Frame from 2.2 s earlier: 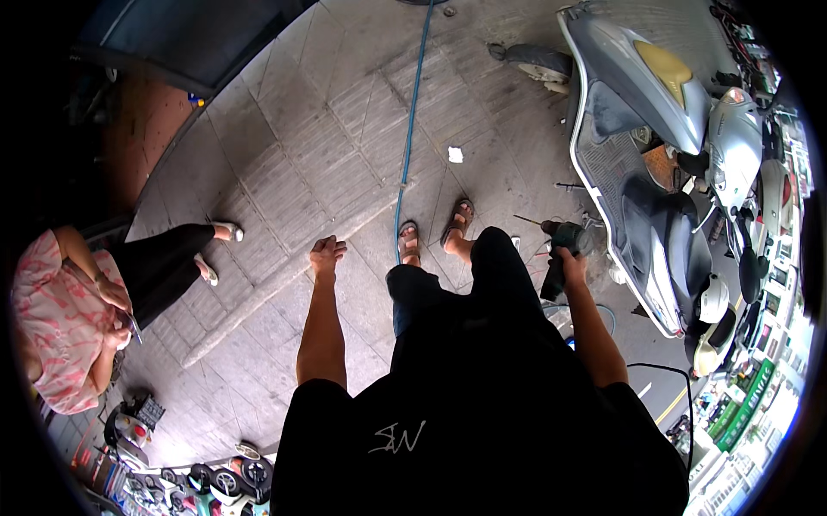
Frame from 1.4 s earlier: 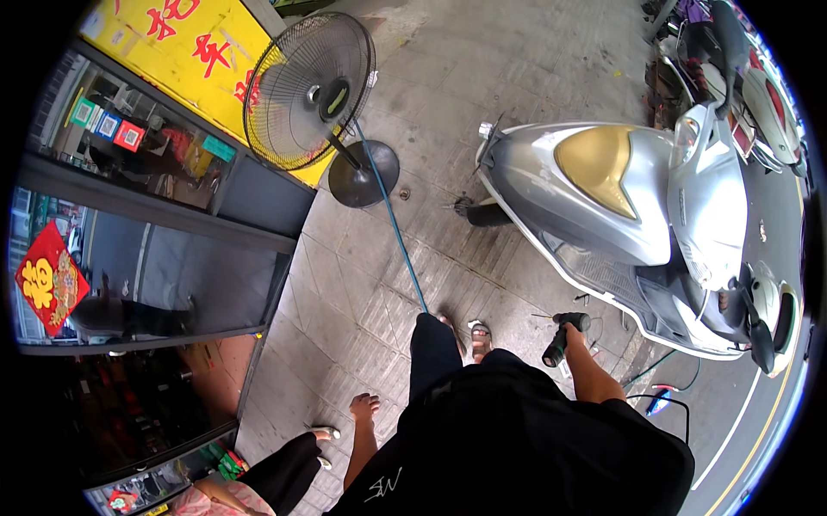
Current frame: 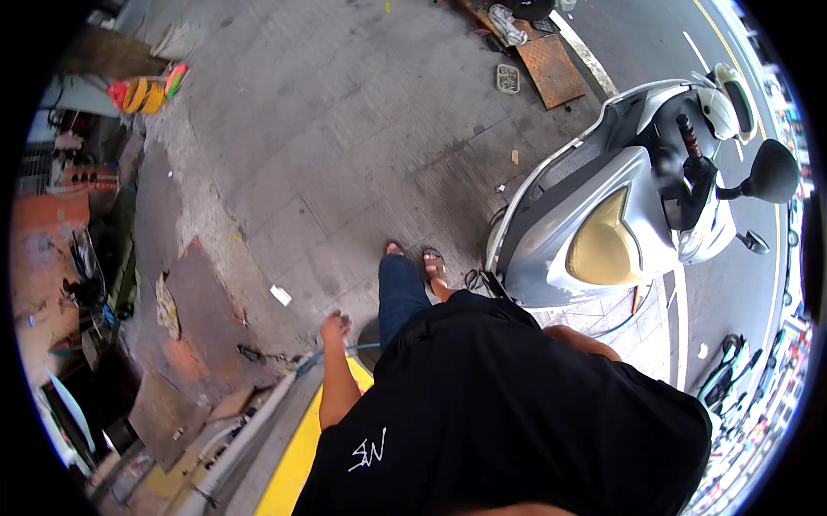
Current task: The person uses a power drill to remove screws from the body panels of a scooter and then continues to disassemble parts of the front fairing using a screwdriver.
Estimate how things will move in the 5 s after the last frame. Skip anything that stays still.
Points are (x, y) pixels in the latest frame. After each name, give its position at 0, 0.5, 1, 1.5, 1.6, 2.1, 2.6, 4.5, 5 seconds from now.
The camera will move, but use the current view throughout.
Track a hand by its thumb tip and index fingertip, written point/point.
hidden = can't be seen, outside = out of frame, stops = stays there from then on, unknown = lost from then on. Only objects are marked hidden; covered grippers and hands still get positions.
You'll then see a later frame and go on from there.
teal cordless drill: (536, 323) (486, 335) (457, 248) (427, 223) (418, 201) (500, 169) (491, 182) (481, 175) (481, 175)
left hand: (339, 315)/(338, 309) (319, 124)/(323, 121) (459, 82)/(463, 86) (485, 122)/(486, 130) (488, 103)/(490, 110) (527, 86)/(529, 92) (559, 133)/(561, 134) stops
right hand: (539, 349)/(544, 344) (469, 318)/(478, 325) (435, 259)/(443, 269) (404, 226)/(414, 247) (402, 202)/(404, 223) (483, 173)/(501, 183) (473, 191)/(495, 195) (533, 212)/(538, 215) (533, 210)/(534, 213)

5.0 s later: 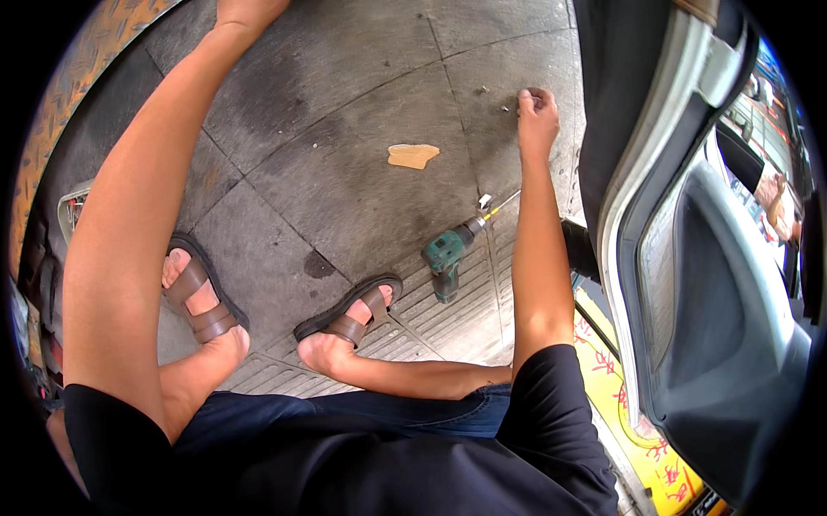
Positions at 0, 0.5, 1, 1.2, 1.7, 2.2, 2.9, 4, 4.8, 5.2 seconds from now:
small silver screw: hidden hidden hidden hidden (464, 154) (500, 202) hidden (592, 327) (651, 325) (645, 321)
left hand: outside outside outside (383, 98)/(385, 90) (461, 155)/(461, 133) (497, 202)/(497, 180) (508, 264)/(510, 252) (598, 334)/(594, 316) (654, 323)/(654, 313) (650, 318)/(651, 313)
right hand: (523, 96)/(526, 93) (485, 124)/(487, 121) (465, 125)/(475, 121) (455, 122)/(465, 113) (473, 140)/(469, 133) (503, 222)/(502, 209) (504, 259)/(505, 249) (589, 339)/(587, 330) (646, 380)/(659, 377) (643, 354)/(658, 356)

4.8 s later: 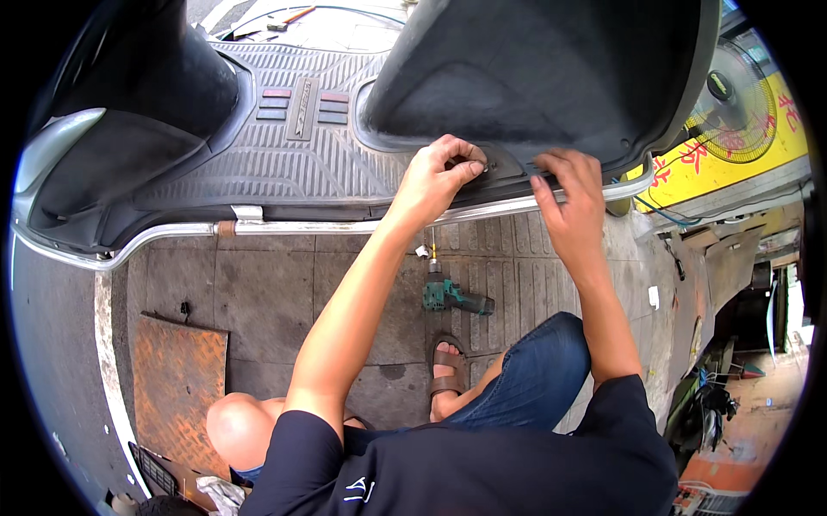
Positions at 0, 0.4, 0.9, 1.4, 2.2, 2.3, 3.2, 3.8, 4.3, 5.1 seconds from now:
left hand: (477, 170)/(474, 165) (485, 166)/(486, 162) (485, 164)/(490, 156) (483, 158)/(492, 141) (478, 170)/(486, 154) (480, 171)/(486, 157) (474, 173)/(479, 163) (478, 194)/(475, 148) (463, 177)/(467, 159) (471, 173)/(476, 162)
right hand: (536, 183)/(541, 163) (518, 179)/(524, 159) (515, 176)/(517, 158) (511, 171)/(512, 157) (512, 175)/(515, 164) (513, 178)/(517, 169) (517, 179)/(527, 172) (601, 175)/(612, 172) (600, 179)/(616, 172) (601, 172)/(609, 167)

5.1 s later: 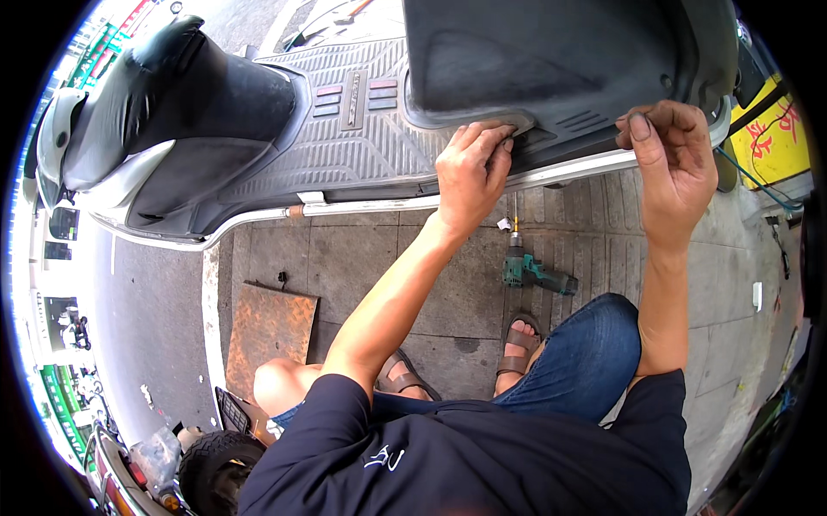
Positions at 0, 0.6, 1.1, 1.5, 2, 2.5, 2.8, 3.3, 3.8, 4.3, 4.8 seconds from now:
teal cordless drill: (525, 268) (525, 268) (525, 268) (525, 268) (525, 268) (525, 268) (525, 268) (525, 268) (525, 268) (525, 272) (497, 252)
left hand: (505, 141)/(508, 128) (505, 142)/(510, 129) (505, 140)/(511, 129) (505, 141)/(511, 130) (516, 142)/(517, 121) (516, 140)/(519, 122) (519, 143)/(523, 125) (523, 139)/(521, 127) (516, 136)/(511, 120) (565, 290)/(547, 271) (518, 281)/(512, 266)
right hand: (632, 121)/(646, 114) (614, 123)/(624, 119) (610, 128)/(622, 122) (607, 134)/(617, 123) (549, 127)/(541, 114) (548, 125)/(541, 116) (550, 129)/(541, 117) (546, 146)/(540, 127) stops

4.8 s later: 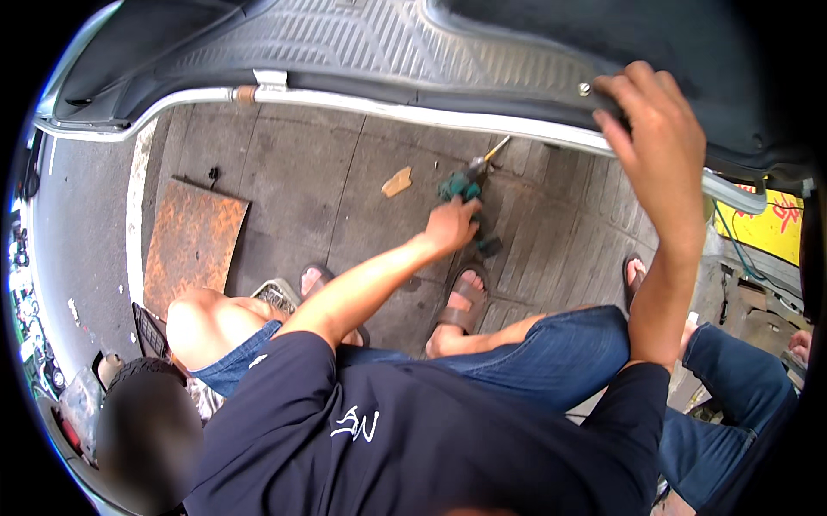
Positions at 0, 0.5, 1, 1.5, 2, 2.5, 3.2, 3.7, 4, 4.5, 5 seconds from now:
teal cordless drill: (463, 191) (467, 198) (398, 175) (272, 60) (350, 42) (352, 33) (347, 34) (348, 32) outside outside outside
left hand: (478, 228)/(475, 210) (489, 220)/(461, 226) (383, 201)/(388, 176) (253, 101)/(294, 63) (339, 89)/(354, 60) (353, 75)/(366, 51) (350, 78)/(367, 46) (352, 76)/(371, 44) (363, 44)/(375, 19) (364, 31)/outside (362, 30)/outside
right hand: (607, 113)/(609, 91) (614, 123)/(613, 95) (604, 131)/(606, 106) (606, 129)/(609, 102) (598, 124)/(602, 98) (591, 125)/(599, 98) (592, 119)/(599, 102) (590, 122)/(598, 96) (591, 122)/(599, 96) (594, 120)/(598, 97) (598, 119)/(599, 98)

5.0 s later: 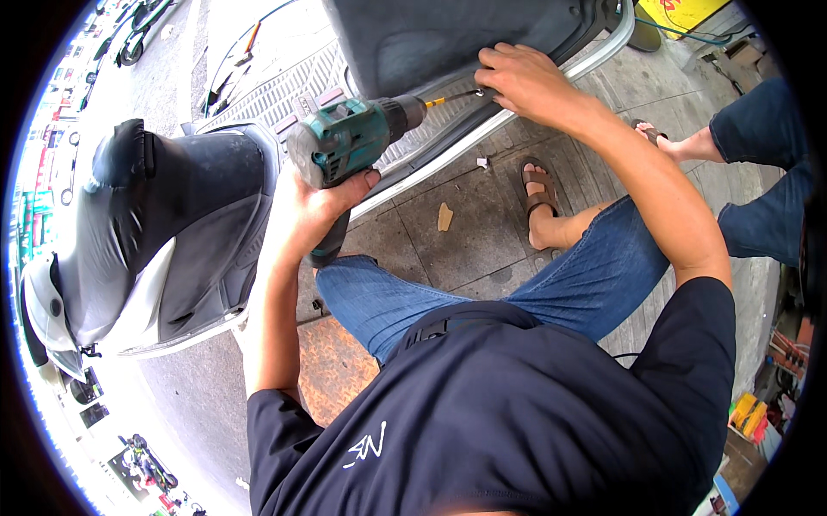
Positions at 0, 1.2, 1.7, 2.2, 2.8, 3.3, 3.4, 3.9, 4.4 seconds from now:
teal cordless drill: (341, 146) (333, 148) (326, 152) (326, 157) (331, 156) (334, 155) (299, 181) (468, 153) (450, 163)
left hand: (373, 177)/(362, 147) (363, 179)/(351, 156) (360, 179)/(351, 160) (363, 186)/(353, 161) (369, 183)/(359, 165) (357, 181)/(354, 166) (329, 205)/(329, 183) (452, 248)/(440, 176) (328, 210)/(309, 182)
right hand: (503, 92)/(491, 81) (521, 86)/(519, 76) (521, 84)/(525, 76) (520, 82)/(526, 74) (521, 80)/(526, 73) (525, 79)/(527, 73) (526, 77)/(529, 72) (451, 210)/(451, 168) (451, 202)/(439, 177)

